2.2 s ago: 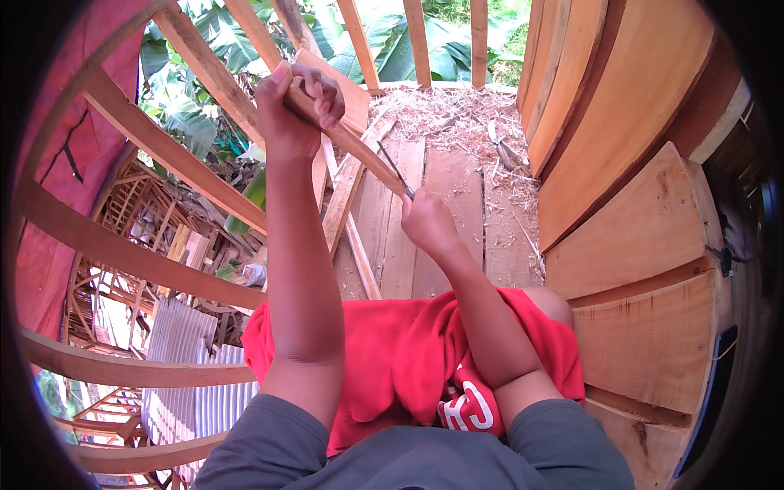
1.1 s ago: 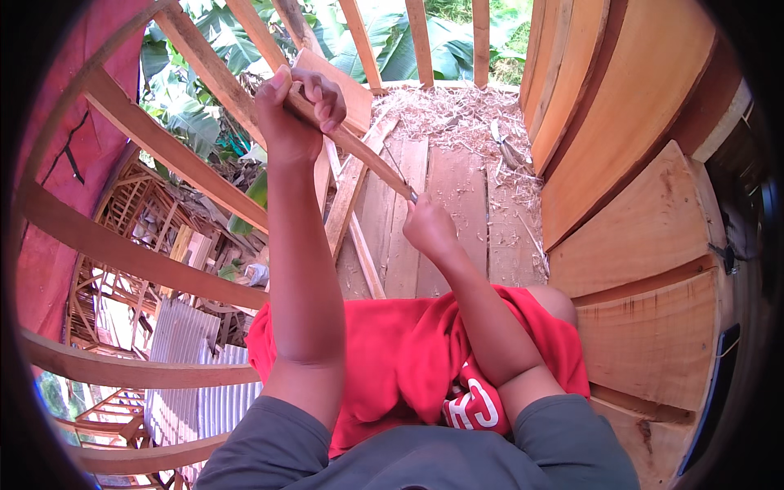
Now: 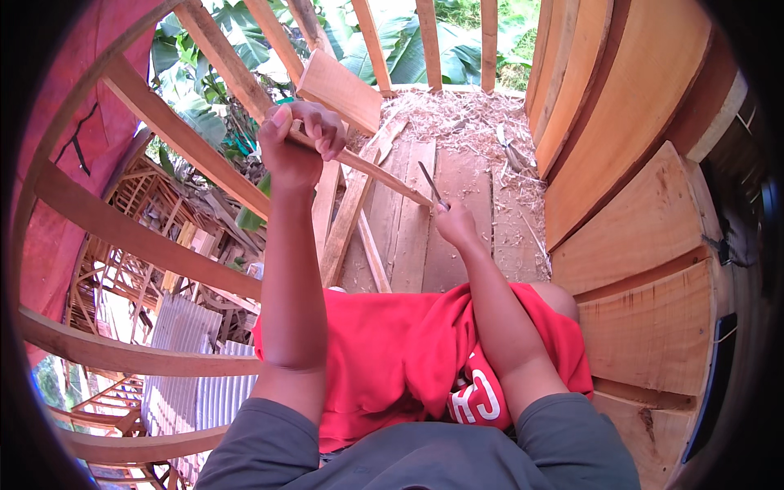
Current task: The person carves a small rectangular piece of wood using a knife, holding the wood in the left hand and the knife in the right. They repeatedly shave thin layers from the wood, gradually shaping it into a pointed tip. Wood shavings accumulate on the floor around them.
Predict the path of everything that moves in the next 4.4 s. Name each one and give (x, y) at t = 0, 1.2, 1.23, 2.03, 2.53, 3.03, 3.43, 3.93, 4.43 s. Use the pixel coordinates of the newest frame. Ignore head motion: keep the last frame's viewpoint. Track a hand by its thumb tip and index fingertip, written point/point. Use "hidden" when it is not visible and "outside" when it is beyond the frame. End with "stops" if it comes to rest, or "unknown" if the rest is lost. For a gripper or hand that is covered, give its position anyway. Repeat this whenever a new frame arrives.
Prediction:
carved wooden stick: (361, 165) (312, 171) (314, 170) (324, 169) stops
knife with dark handle: (435, 191) (404, 190) (403, 189) (403, 192) (404, 194) (406, 196) (434, 160) (467, 162) (399, 191)
left hand: (274, 108)/(310, 137) (224, 187)/(254, 199) (225, 186)/(254, 199) (236, 188)/(270, 203) (237, 187)/(269, 204) (239, 189)/(271, 206) (231, 187)/(265, 207) (231, 187)/(265, 204) (235, 181)/(268, 194)
right hand: (443, 204)/(446, 210) (412, 198)/(414, 222) (410, 196)/(413, 220) (407, 193)/(417, 219) (408, 195)/(418, 219) (410, 195)/(419, 218) (432, 173)/(446, 195) (462, 177)/(465, 185) (413, 188)/(419, 221)

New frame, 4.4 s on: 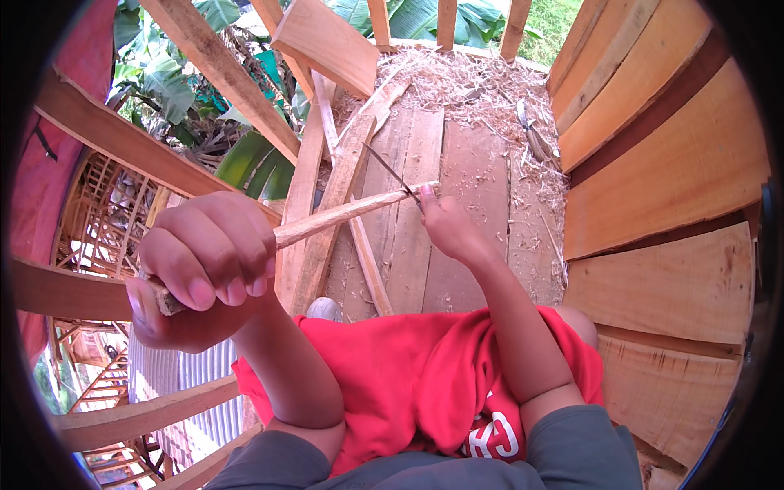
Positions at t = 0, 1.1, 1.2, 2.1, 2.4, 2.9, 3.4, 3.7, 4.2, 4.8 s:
carved wooden stick: (310, 225) (329, 265) (336, 270) (288, 260) (323, 265) (318, 275) (315, 280) (320, 286) (302, 285) (280, 244)
knife with dark handle: (404, 186) (407, 190) (415, 192) (386, 179) (401, 178) (396, 187) (390, 198) (406, 190) (396, 190) (385, 182)
left hand: (137, 291)/(206, 307) (165, 328)/(269, 327) (157, 327)/(270, 326) (138, 261)/(239, 238) (159, 289)/(252, 288) (165, 325)/(256, 324) (168, 337)/(248, 330) (162, 344)/(260, 327) (175, 338)/(269, 323) (149, 236)/(220, 245)
right hand: (424, 186)/(427, 226) (436, 190)/(439, 217) (445, 191)/(448, 219) (410, 199)/(415, 217) (420, 198)/(424, 218) (420, 199)/(426, 219) (416, 201)/(427, 223) (426, 199)/(433, 220) (420, 200)/(427, 217) (404, 207)/(410, 226)

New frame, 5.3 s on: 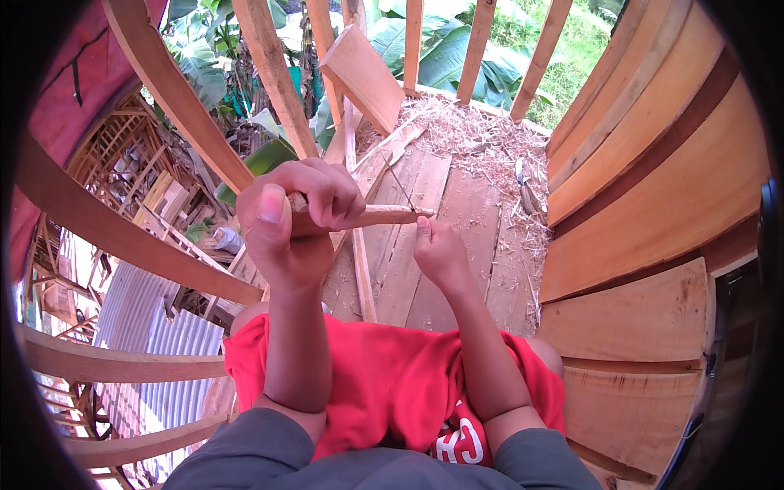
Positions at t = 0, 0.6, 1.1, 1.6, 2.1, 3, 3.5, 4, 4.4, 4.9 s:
carved wooden stick: (368, 216) (365, 216) (362, 226) (343, 223) (337, 216) (356, 224) (357, 223) (352, 218) (359, 218) (377, 219)
knife with dark handle: (410, 203) (399, 208) (396, 223) (392, 225) (391, 227) (390, 224) (394, 228) (407, 214) (408, 216) (403, 209)
left hand: (253, 194)/(322, 218) (254, 208)/(303, 239) (267, 252)/(304, 282) (235, 237)/(267, 266) (223, 214)/(253, 243) (255, 242)/(276, 273) (248, 257)/(294, 285) (249, 232)/(275, 261) (257, 234)/(288, 265) (277, 249)/(322, 279)
right hand: (423, 217)/(422, 238) (416, 220)/(419, 243) (418, 227)/(428, 249) (414, 231)/(423, 249) (408, 230)/(417, 250) (412, 228)/(419, 244) (416, 230)/(424, 248) (424, 220)/(432, 246) (423, 214)/(418, 239) (412, 218)/(422, 249)

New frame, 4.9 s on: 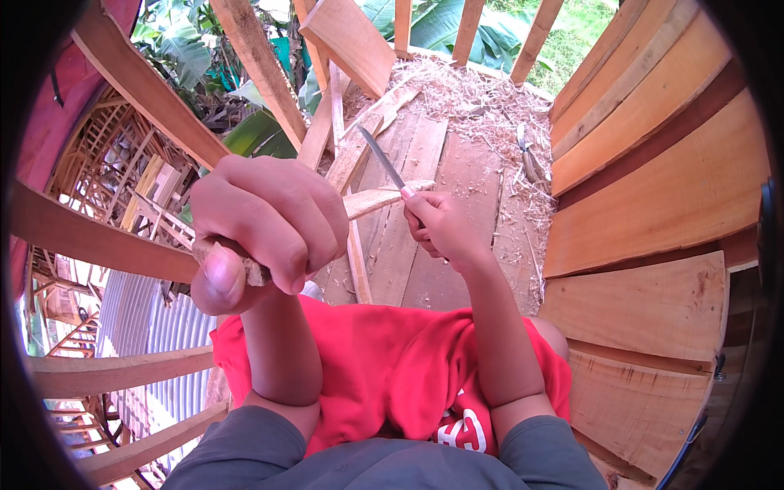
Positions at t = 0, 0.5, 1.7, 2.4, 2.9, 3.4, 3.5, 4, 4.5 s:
carved wooden stick: (355, 205) (351, 205) (339, 196) (353, 215) (348, 218) (348, 210) (379, 211) (335, 208) (339, 202)
knife with dark handle: (397, 179) (428, 178) (417, 184) (395, 198) (399, 197) (402, 186) (413, 178) (418, 177) (391, 176)
left hand: (213, 264)/(288, 286) (209, 269)/(280, 286) (197, 225)/(260, 256) (220, 274)/(292, 289) (204, 279)/(295, 291) (204, 249)/(305, 255) (246, 259)/(339, 261) (299, 195)/(352, 219) (222, 188)/(306, 217)
right hand: (407, 189)/(420, 224) (434, 178)/(448, 216) (421, 194)/(423, 220) (422, 192)/(422, 217) (424, 191)/(423, 218) (428, 188)/(424, 212) (438, 187)/(432, 209) (441, 178)/(432, 203) (407, 195)/(413, 216)

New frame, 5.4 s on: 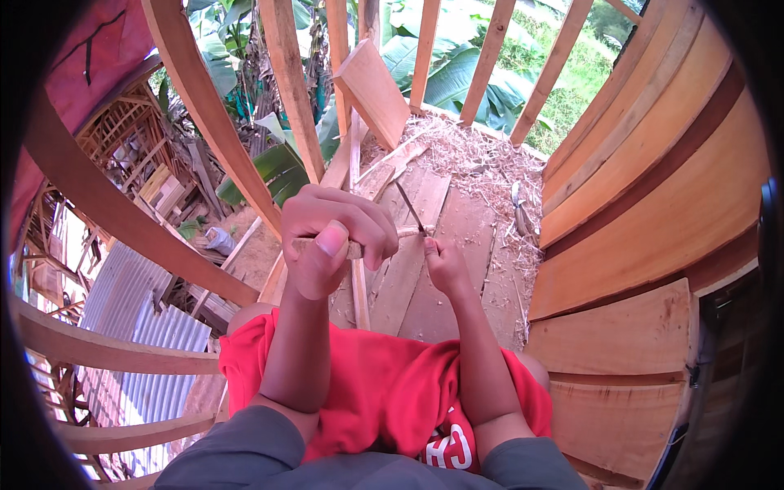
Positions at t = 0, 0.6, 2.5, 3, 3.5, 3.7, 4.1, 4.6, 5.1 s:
carved wooden stick: (402, 232) (385, 232) (384, 229) (384, 231) (384, 233) (381, 234) (362, 255) (353, 265) (352, 262)
knife with dark handle: (418, 220) (391, 222) (418, 228) (409, 226) (429, 219) (453, 238) (434, 285) (384, 324) (384, 324)
left hand: (335, 227)/(370, 262) (321, 223)/(359, 257) (328, 276)/(361, 291) (323, 276)/(354, 292) (319, 273)/(352, 289) (314, 267)/(351, 286) (296, 238)/(332, 263) (303, 231)/(332, 255) (294, 230)/(327, 253)
right hand: (423, 237)/(428, 258) (415, 240)/(422, 261) (440, 235)/(436, 249) (423, 236)/(428, 259) (442, 230)/(445, 254) (451, 239)/(459, 259) (445, 286)/(451, 287) (386, 348)/(402, 339) (402, 331)/(409, 330)

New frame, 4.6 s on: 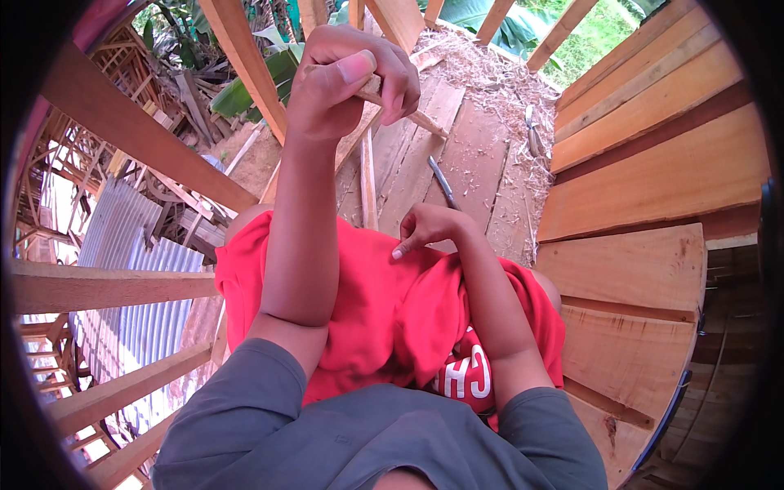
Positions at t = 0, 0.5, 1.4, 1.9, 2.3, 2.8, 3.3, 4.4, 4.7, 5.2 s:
carved wooden stick: (414, 116) (415, 111) (419, 103) (384, 83) (304, 47) (222, 50) (212, 45) (237, 41) (231, 47) (234, 48)
knife with dark handle: (446, 190) (446, 190) (466, 183) (449, 194) (425, 195) (408, 190) (410, 164) (432, 163) (435, 136) (448, 166)
left hand: (361, 66)/(383, 108) (352, 62)/(377, 106) (344, 58)/(374, 104) (251, 33)/(316, 61) (135, 82)/(198, 72) (128, 92)/(190, 75) (117, 92)/(169, 80) (122, 82)/(164, 81) stops
right hand: (400, 253)/(415, 245) (416, 235)/(422, 236) (466, 202)/(468, 205) (454, 209)/(454, 198) (446, 213)/(448, 203) (452, 209)/(450, 200) (456, 183)/(452, 172) (472, 183)/(465, 173) (472, 162)/(469, 155) (484, 185)/(476, 178)

